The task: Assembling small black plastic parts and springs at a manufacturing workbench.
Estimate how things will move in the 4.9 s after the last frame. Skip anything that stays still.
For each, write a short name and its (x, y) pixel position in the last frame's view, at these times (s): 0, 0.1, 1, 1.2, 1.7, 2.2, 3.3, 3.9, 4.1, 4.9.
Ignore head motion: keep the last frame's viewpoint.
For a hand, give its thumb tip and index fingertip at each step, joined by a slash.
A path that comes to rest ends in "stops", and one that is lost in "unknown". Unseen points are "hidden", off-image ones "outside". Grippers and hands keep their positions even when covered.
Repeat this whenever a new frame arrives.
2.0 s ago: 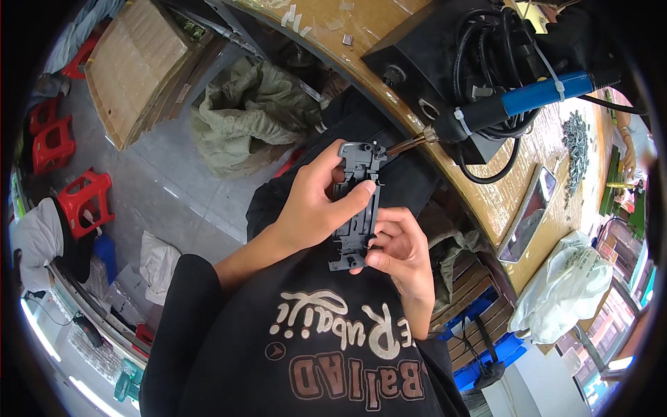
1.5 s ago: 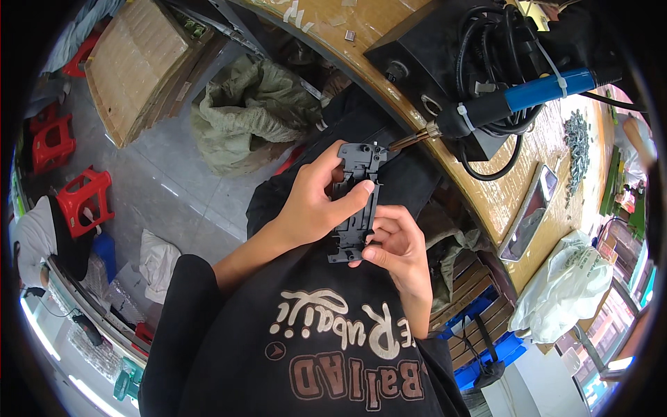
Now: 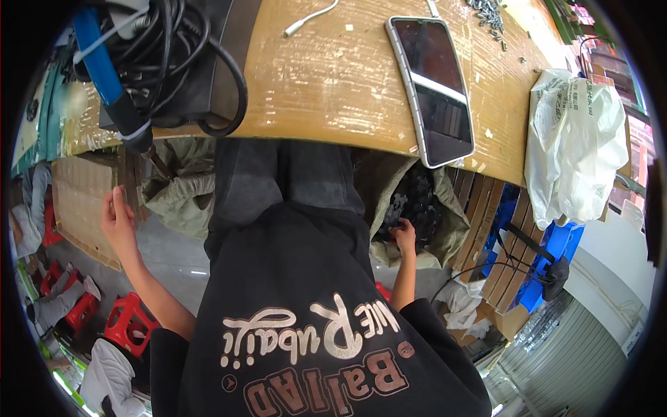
black plastic toy car chassis: hidden hidden outside outside outside hidden (213, 264) (246, 287) (254, 290) (227, 237)
small silver metal piece: hidden hidden hidden hidden (514, 97) (515, 132) (303, 248) (309, 247) (320, 275) (198, 182)
left hand: (115, 191)/(121, 187) (114, 190)/(120, 185) (73, 75)/(63, 75) (86, 44)/(76, 38) outside unknown
right hand: (393, 230)/(399, 220) (397, 231)/(406, 219) (499, 57)/(501, 56) (504, 65)/(503, 62) (520, 96)/(521, 94) (518, 137)/(525, 132) (303, 266)/(322, 243) (307, 255)/(330, 238) (312, 284)/(342, 264) (252, 263)/(241, 230)

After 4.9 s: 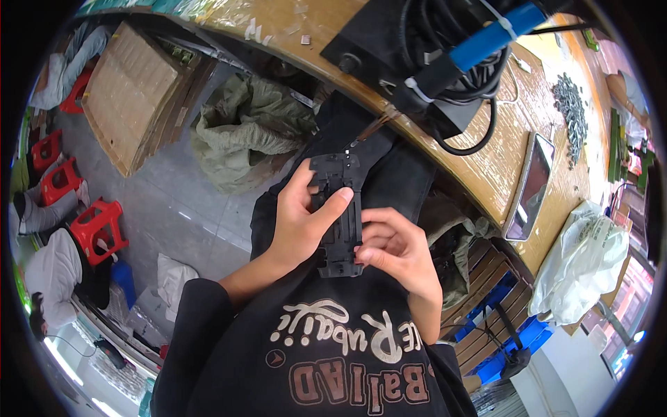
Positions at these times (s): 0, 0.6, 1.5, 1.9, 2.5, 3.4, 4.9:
black plastic toy car chassis: (340, 216) (344, 209) (341, 207) (341, 208) (341, 204) (343, 201) hidden
small silver metal piece: (347, 153) (354, 144) (351, 142) (350, 143) (350, 140) (353, 135) hidden
left hand: (347, 192)/(341, 171) (353, 186)/(346, 166) (351, 183)/(344, 162) (351, 184)/(344, 161) (351, 180)/(344, 158) (354, 178)/(345, 159) (183, 9)/(189, 2)

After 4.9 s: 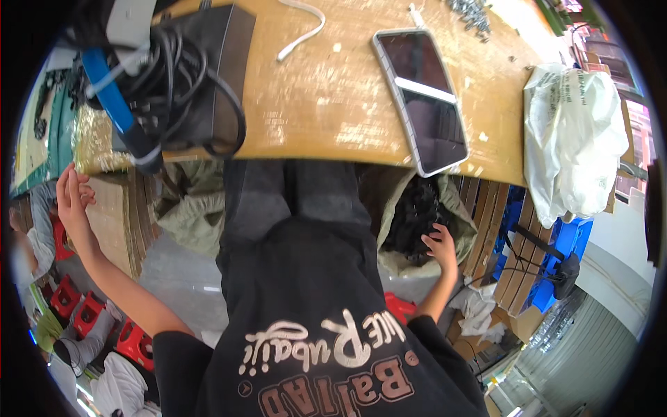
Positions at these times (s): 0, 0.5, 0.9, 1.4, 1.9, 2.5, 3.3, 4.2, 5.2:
black plastic toy car chassis: hidden hidden (92, 77) (83, 86) (38, 136) (195, 235) (277, 262) stops
small silver metal piece: hidden hidden hidden (479, 32) (476, 56) (358, 178) (285, 248) (291, 257) (299, 248)
left hand: (72, 175)/(74, 163) (103, 74)/(86, 55) (107, 84)/(87, 69) (86, 85)/(81, 71) unknown
right hand: (423, 239)/(435, 226) (478, 54)/(481, 47) (464, 30)/(470, 28) (485, 39)/(483, 30) (475, 70)/(481, 54) (353, 183)/(356, 169) (302, 244)/(277, 208) (307, 255)/(297, 248) (314, 245)/(306, 238)

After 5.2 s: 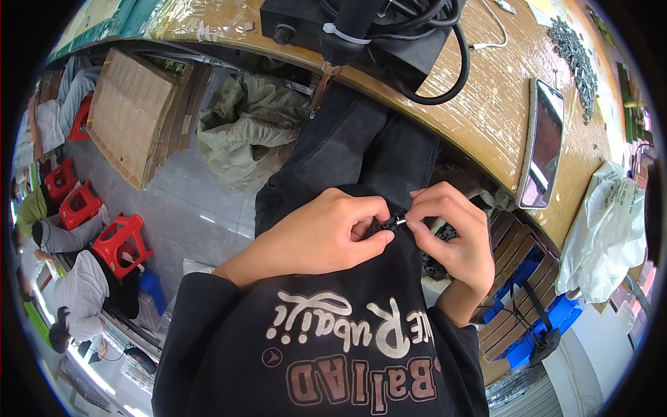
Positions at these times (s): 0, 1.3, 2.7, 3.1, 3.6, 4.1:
black plastic toy car chassis: (373, 229) (356, 254) (326, 188) (326, 189) (324, 189) (323, 183)
small silver metal piece: (401, 222) (404, 229) (319, 117) (318, 117) (318, 118) (315, 111)
left hand: (387, 239)/(377, 228) (383, 253)/(376, 236) (322, 155)/(321, 133) (322, 155)/(318, 137) (319, 157)/(312, 143) (317, 149)/(311, 139)
right hand: (415, 225)/(417, 216) (412, 232)/(411, 219) (362, 239)/(354, 191) (363, 242)/(357, 192) (359, 240)/(351, 192) (359, 232)/(352, 184)

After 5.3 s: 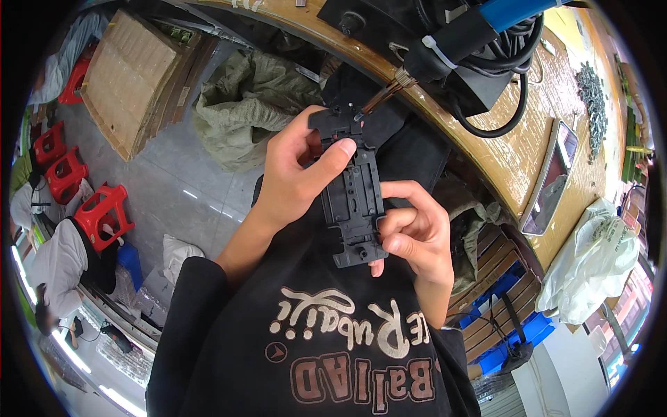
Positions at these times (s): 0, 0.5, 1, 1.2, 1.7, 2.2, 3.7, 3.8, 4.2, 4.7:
black plastic toy car chassis: (350, 188) (349, 176) (451, 244) hidden hidden hidden hidden hidden hidden hidden
black plastic toy car chassis: hidden hidden hidden hidden outside hidden (427, 264) (426, 264) (406, 250) (349, 260)
small silver metal piece: hidden hidden hidden hidden hidden hidden (467, 238) (466, 238) (453, 230) (405, 221)
left hand: (350, 146)/(347, 129) (353, 141)/(348, 128) (223, 38)/(227, 29) outside outside unknown
right hand: (382, 242)/(377, 191) (371, 225)/(371, 184) (452, 255)/(459, 245) (446, 262)/(453, 259) (515, 264)/(521, 251) (580, 152)/(580, 153) (466, 242)/(479, 234) (466, 240)/(479, 233) (459, 233)/(466, 227) (410, 228)/(410, 220)

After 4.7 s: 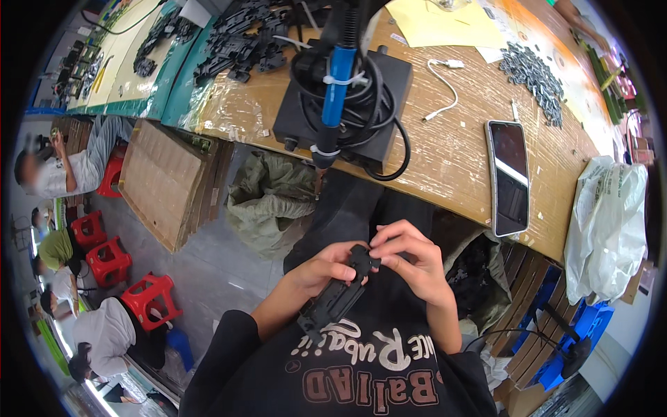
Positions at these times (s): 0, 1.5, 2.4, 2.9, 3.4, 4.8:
black plastic toy car chassis: (338, 293) (331, 248) (332, 238) (347, 237) (347, 251) (332, 241)
small silver metal piece: (373, 257) (325, 196) (331, 196) (359, 223) (374, 264) (325, 191)
left hand: (349, 274)/(372, 262) (327, 225)/(323, 215) (327, 226)/(321, 214) (338, 241)/(337, 224) (346, 262)/(354, 254) (326, 221)/(322, 211)
right hand: (380, 262)/(376, 256) (351, 276)/(346, 248) (348, 262)/(345, 236) (353, 253)/(351, 241) (354, 243)/(347, 229) (351, 270)/(351, 252)

